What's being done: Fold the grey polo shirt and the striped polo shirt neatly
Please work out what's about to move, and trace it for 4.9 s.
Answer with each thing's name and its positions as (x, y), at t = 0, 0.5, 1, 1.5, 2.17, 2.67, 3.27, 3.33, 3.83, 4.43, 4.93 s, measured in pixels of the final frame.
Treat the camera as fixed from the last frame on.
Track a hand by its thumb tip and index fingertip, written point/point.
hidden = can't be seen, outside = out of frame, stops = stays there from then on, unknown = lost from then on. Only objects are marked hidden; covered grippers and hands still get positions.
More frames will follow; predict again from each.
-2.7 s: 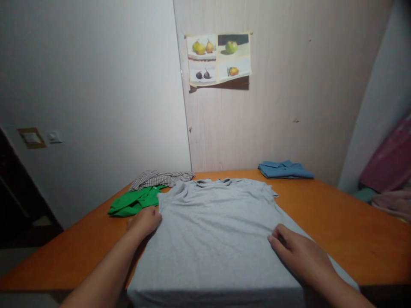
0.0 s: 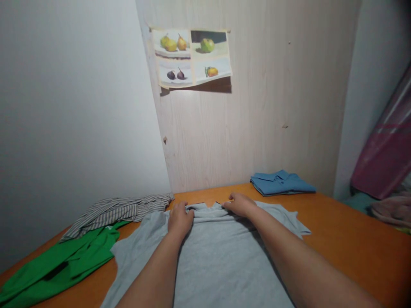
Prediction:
left hand: (189, 209)/(186, 203) (185, 204)/(187, 205) (194, 211)/(196, 210) (202, 212)/(202, 206) (204, 211)/(207, 209) (205, 212)/(204, 206) (191, 214)/(192, 217) (190, 221)/(194, 222) unknown
right hand: (224, 203)/(229, 201) (230, 200)/(228, 201) (229, 210)/(224, 206) (223, 210)/(220, 205) (220, 211)/(215, 208) (219, 211)/(217, 206) (238, 218)/(231, 217) (241, 223)/(230, 220) (231, 201)/(227, 204) (225, 200)/(223, 202) (225, 202)/(221, 200)

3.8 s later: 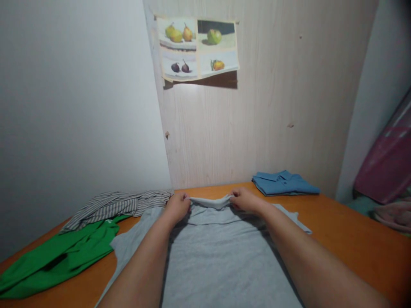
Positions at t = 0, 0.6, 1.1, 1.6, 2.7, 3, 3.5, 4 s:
grey polo shirt: (217, 257) (216, 259) (217, 251) (217, 238) (230, 241) (223, 238) (209, 248) (196, 254)
right hand: (232, 201)/(229, 203) (227, 200)/(224, 201) (226, 202)/(222, 199) (232, 198)/(230, 197) (260, 195)/(260, 194) (232, 192)/(231, 189) (218, 209)/(220, 200) (219, 210)/(221, 200)

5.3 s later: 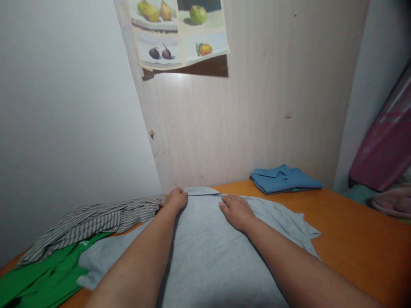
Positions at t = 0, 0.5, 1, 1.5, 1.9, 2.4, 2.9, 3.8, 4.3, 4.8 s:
right hand: (221, 204)/(222, 199) (225, 199)/(226, 200) (224, 208)/(226, 201) (223, 208)/(226, 199) (224, 208)/(226, 199) (225, 207)/(227, 199) (221, 208)/(222, 198) (225, 206)/(227, 198) (221, 214)/(225, 201) (220, 213)/(225, 201)

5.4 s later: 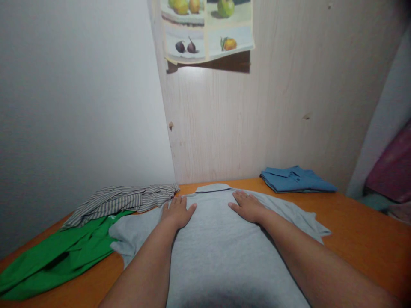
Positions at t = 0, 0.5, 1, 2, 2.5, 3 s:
left hand: (195, 205)/(185, 198) (192, 204)/(188, 201) (164, 208)/(167, 214) (175, 265)/(176, 245) outside outside

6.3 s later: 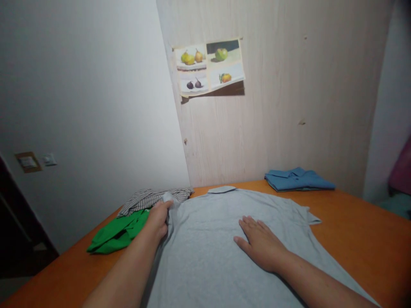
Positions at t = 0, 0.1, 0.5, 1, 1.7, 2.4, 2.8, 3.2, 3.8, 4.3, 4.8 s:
grey polo shirt: (228, 246) (227, 246) (235, 247) (234, 258) (230, 275) outside outside (253, 276) (248, 260) (234, 242) (230, 237)
left hand: (175, 202)/(171, 203) (182, 198)/(179, 200) (222, 227)/(219, 224) (166, 233)/(164, 233) outside outside unknown

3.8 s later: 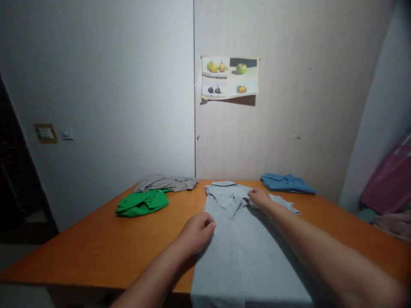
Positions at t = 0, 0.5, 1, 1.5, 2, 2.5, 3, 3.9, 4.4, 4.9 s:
grey polo shirt: (243, 233) (234, 219) (230, 217) (230, 218) (233, 218) (235, 218) (236, 218) (241, 224) (239, 225) (239, 227)
left hand: (215, 225)/(215, 230) (221, 217)/(217, 209) stops
right hand: (249, 195)/(249, 198) (221, 183)/(222, 187) (205, 189)/(208, 189) (211, 184)/(212, 184) (218, 183)/(220, 185) (222, 192)/(223, 192) (223, 191)/(225, 189) (227, 184)/(232, 187) (241, 208)/(246, 207) (250, 205)/(254, 210)

